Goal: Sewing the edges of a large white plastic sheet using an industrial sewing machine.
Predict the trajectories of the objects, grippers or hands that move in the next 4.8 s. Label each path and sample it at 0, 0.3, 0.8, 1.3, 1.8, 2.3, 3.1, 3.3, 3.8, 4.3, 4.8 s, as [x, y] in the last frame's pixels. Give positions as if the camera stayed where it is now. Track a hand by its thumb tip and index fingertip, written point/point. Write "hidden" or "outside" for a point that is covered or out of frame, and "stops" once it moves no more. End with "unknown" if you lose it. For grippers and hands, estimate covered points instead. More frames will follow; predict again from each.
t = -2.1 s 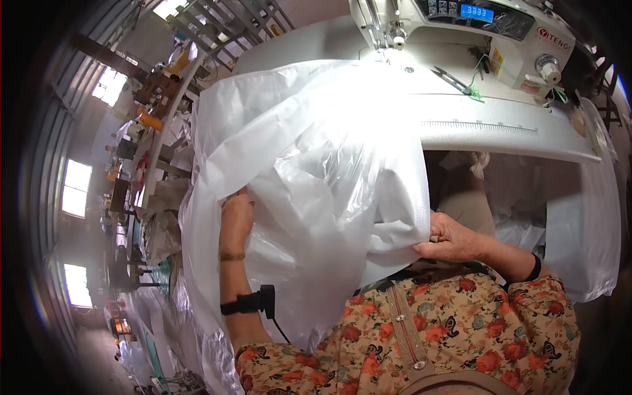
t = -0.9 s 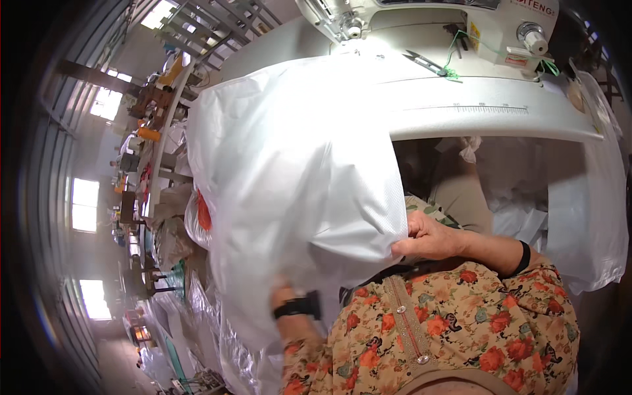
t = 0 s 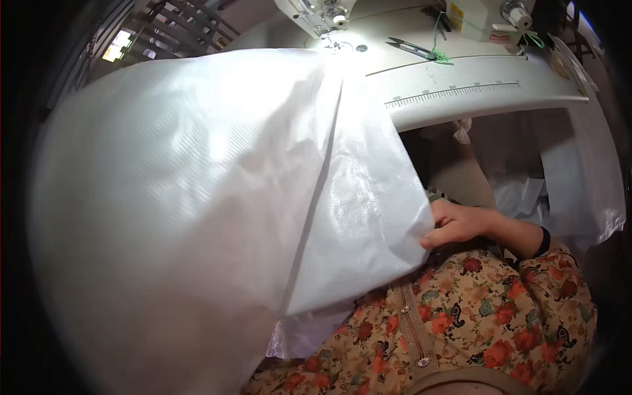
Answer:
large white plastic sheet with clear liner: [232, 197] [256, 210] [291, 187] [301, 189] [285, 182] [275, 180] [280, 189] [296, 184] [296, 197] [309, 188] [297, 183]
left hand: [364, 239]/[363, 207] [344, 262]/[353, 224] [168, 233]/[186, 178] [306, 163]/[296, 158] [233, 138]/[235, 135] [213, 140]/[210, 130] [304, 192]/[301, 167] [343, 228]/[340, 215] [274, 200]/[283, 193] [253, 183]/[260, 176] [327, 201]/[324, 187]
right hand: [426, 243]/[418, 249] [411, 246]/[414, 253] [440, 198]/[452, 199] [338, 58]/[334, 62] [309, 97]/[298, 106] [325, 59]/[324, 65] [363, 161]/[350, 175] [368, 251]/[349, 254] [389, 218]/[387, 223] [353, 210]/[342, 224] [432, 187]/[431, 197]

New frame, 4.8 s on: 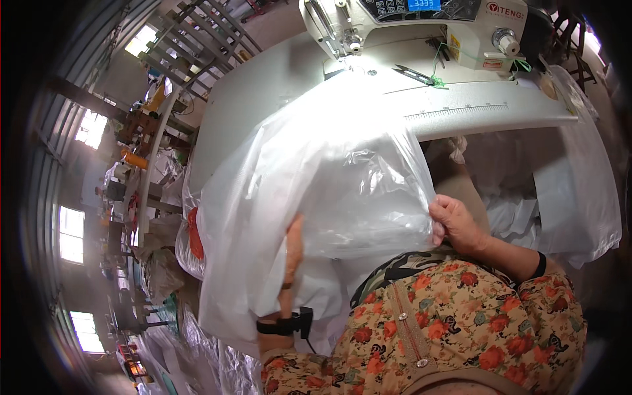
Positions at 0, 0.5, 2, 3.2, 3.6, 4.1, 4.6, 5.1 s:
left hand: [327, 214]/[326, 201] [297, 222]/[301, 202] [371, 193]/[367, 199] [383, 180]/[379, 186] [386, 179]/[379, 185] [385, 177]/[380, 182] [390, 173]/[390, 171] [379, 178]/[383, 175]
right hand: [430, 204]/[429, 214] [394, 180]/[403, 172] [415, 184]/[420, 192] [404, 172]/[408, 176] [408, 162]/[408, 169] [436, 129]/[435, 140] [403, 150]/[408, 148] [384, 189]/[388, 180]

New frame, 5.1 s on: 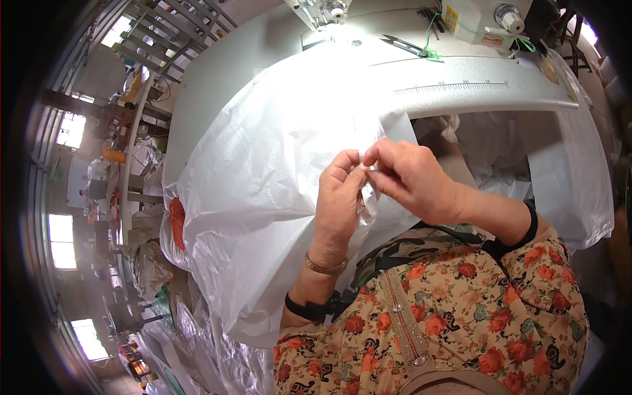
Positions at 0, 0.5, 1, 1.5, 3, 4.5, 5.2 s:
large white plastic sheet with clear liner: [281, 188] [283, 179] [298, 137] [275, 183] [254, 185] [262, 197] [270, 195]
left hand: [365, 163]/[370, 159] [365, 156]/[357, 174] [332, 153]/[329, 162] [352, 163]/[350, 171] [341, 179]/[337, 180] [350, 181]/[347, 182] [368, 186]/[367, 165]
right hand: [372, 176]/[376, 165] [370, 215]/[370, 210] [312, 244]/[306, 241] [405, 152]/[409, 150] [317, 201]/[311, 192] [345, 52]/[339, 50] [342, 58]/[350, 44]

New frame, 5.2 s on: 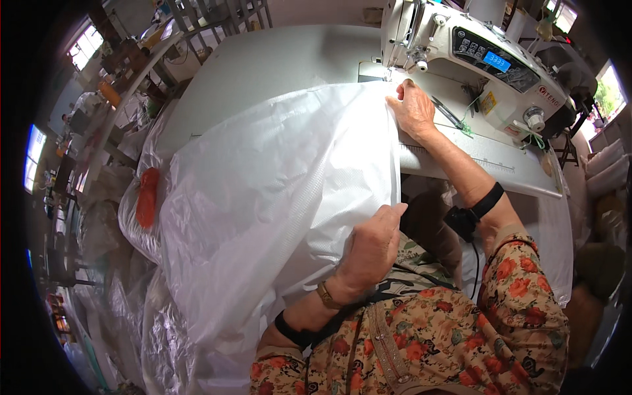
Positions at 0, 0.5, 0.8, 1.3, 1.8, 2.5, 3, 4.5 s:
large white plastic sheet with clear liner: [281, 202] [277, 203] [277, 204] [275, 207] [278, 206] [281, 193] [282, 186] [290, 167]
left hand: [396, 223]/[402, 205] [397, 223]/[399, 198] [395, 225]/[392, 196] [393, 223]/[387, 192] [394, 216]/[392, 193] [397, 206]/[397, 189] [396, 186]/[394, 178] [396, 159]/[392, 157]
right hand: [390, 101]/[401, 93] [398, 101]/[399, 100] [397, 108]/[398, 108] [396, 116]/[394, 114] [391, 113]/[390, 114] [387, 118]/[387, 118] [391, 102]/[397, 100] [385, 117]/[386, 117]

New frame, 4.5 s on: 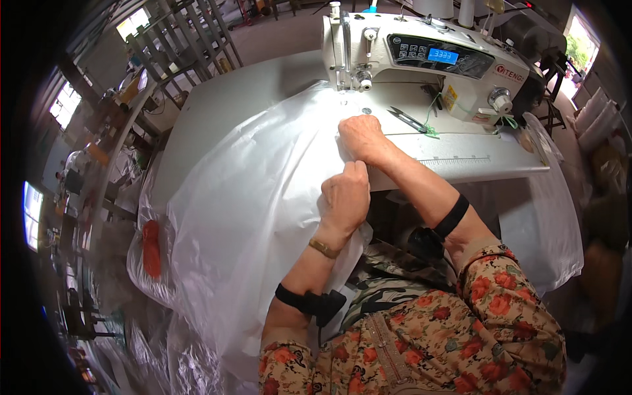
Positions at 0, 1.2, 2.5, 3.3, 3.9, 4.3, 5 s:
large white plastic sheet with clear liner: [267, 207] [257, 227] [292, 247] [303, 267] [294, 268] [311, 262] [312, 268]
left hand: [363, 180]/[359, 178] [216, 243]/[204, 227] [218, 282]/[225, 252] [318, 279]/[296, 260] [289, 324]/[290, 320] [349, 358]/[346, 342] [364, 306]/[356, 303]
right hand: [348, 138]/[350, 138] [314, 246]/[310, 240] [383, 248]/[376, 247] [399, 343]/[406, 344] [421, 273]/[415, 263] [401, 314]/[402, 312] [407, 313]/[397, 317]

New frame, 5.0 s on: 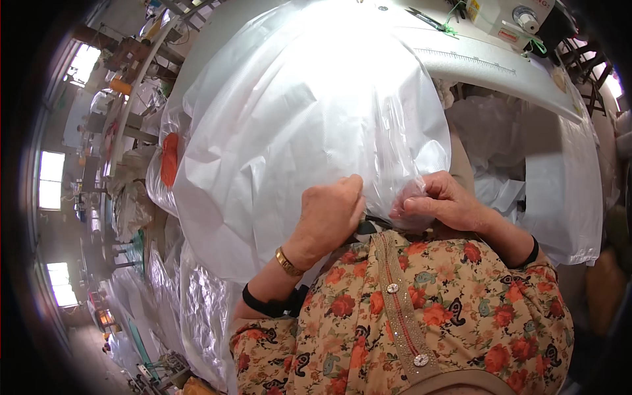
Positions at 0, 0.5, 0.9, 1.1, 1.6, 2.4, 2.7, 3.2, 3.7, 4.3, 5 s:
large white plastic sheet with clear liner: [306, 138] [304, 146] [306, 147] [304, 151] [311, 133] [304, 141] [305, 140] [306, 133] [295, 133] [279, 143] [285, 144]
left hand: [361, 195]/[353, 190] [363, 198]/[366, 183] [314, 194]/[318, 184] [312, 196]/[315, 183] [315, 203]/[314, 195] [355, 201]/[360, 202] [355, 195]/[359, 196] [337, 193]/[339, 190] [357, 198]/[358, 196] [360, 197]/[359, 198] [365, 201]/[364, 202]
right hand: [406, 205]/[395, 212] [387, 225]/[369, 234] [400, 238]/[393, 234] [408, 225]/[394, 222] [382, 178]/[378, 184] [362, 240]/[370, 229] [361, 256]/[368, 243] [336, 219]/[328, 211] [446, 144]/[453, 136] [381, 203]/[388, 202] [374, 241]/[379, 232]

